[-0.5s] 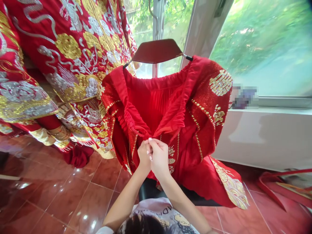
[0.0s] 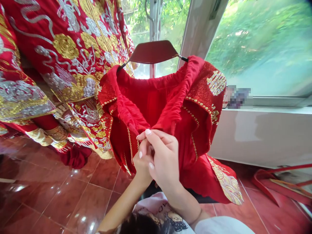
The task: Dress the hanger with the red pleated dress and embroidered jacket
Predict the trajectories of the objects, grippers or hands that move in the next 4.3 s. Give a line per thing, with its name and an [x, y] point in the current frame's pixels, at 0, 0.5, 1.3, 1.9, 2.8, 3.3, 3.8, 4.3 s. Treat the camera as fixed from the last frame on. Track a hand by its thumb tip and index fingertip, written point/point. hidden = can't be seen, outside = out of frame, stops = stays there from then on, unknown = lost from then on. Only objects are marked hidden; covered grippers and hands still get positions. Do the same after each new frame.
red pleated dress: [163, 127] [158, 132] [159, 136] [159, 130] stops
right hand: [147, 130]/[139, 140] [176, 111]/[162, 116] [157, 125]/[157, 128] [147, 136]/[144, 138] [150, 138]/[148, 142] [148, 138]/[146, 142] [149, 140]/[151, 148] [148, 140]/[148, 145]

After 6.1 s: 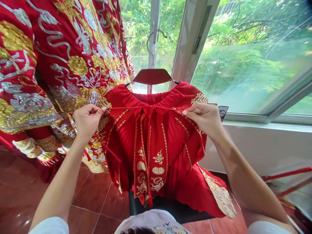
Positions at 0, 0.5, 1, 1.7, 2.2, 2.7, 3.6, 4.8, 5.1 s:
red pleated dress: [156, 143] [158, 144] [159, 146] [158, 147] [160, 148] [158, 147] [157, 147] [158, 149] [159, 149]
left hand: [104, 107]/[100, 114] [148, 118]/[142, 113] [147, 117]/[148, 120] [132, 106]/[125, 108] [140, 99]/[142, 102] [146, 108]/[146, 111] [137, 108]/[137, 110] [142, 104]/[140, 104] [140, 108]/[138, 106]
right hand: [183, 112]/[188, 116] [158, 112]/[156, 107] [166, 114]/[162, 117] [174, 105]/[174, 94] [156, 97]/[162, 72] [150, 103]/[143, 86] [159, 105]/[154, 85] [172, 101]/[168, 95] [173, 102]/[169, 96]

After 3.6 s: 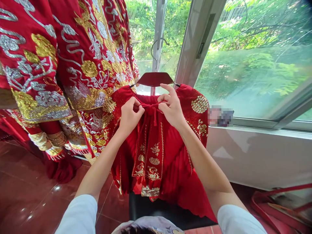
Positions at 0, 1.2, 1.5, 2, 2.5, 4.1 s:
left hand: [140, 107]/[140, 109] [145, 103]/[143, 103] [143, 107]/[141, 106] [141, 106]/[138, 107] [130, 92]/[130, 88] [138, 127]/[138, 132]
right hand: [161, 106]/[157, 86] [173, 102]/[170, 96] [174, 103]/[171, 97] [172, 102]/[176, 97] [190, 93]/[189, 84] [166, 131]/[165, 131]

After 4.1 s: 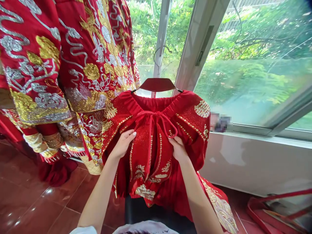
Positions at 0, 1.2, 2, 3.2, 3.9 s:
left hand: [139, 130]/[138, 135] [137, 120]/[140, 122] [129, 91]/[128, 94] [134, 84]/[121, 92] [141, 97]/[141, 101]
right hand: [166, 134]/[165, 135] [155, 117]/[155, 114] [142, 109]/[148, 116] [141, 98]/[139, 99] [164, 95]/[165, 97]

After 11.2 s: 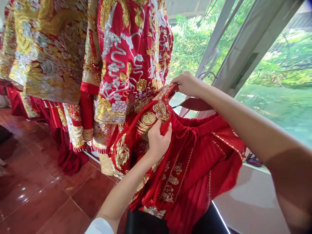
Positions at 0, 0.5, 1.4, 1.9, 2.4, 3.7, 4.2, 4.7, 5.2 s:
red pleated dress: [190, 162] [190, 162] [190, 162] [194, 165] [198, 167] [205, 167] stops
red and gold embroidered jacket: [141, 133] [149, 137] [156, 143] [154, 145] [150, 136] [144, 140] [157, 137] [153, 123] [153, 120]
dark brown hanger: [196, 105] [196, 105] [196, 105] [204, 102] stops
left hand: [169, 127]/[169, 129] [169, 142]/[167, 134] [177, 110]/[174, 110] [179, 110]/[177, 107] [194, 118]/[185, 118] [158, 107]/[156, 102] [191, 92]/[176, 103] [238, 108]/[229, 108] [230, 104]/[228, 100]
right hand: [177, 89]/[172, 92] [177, 100]/[175, 102] [185, 102]/[181, 103] [187, 113]/[186, 118] [199, 111]/[200, 119] [208, 101]/[208, 104] unknown

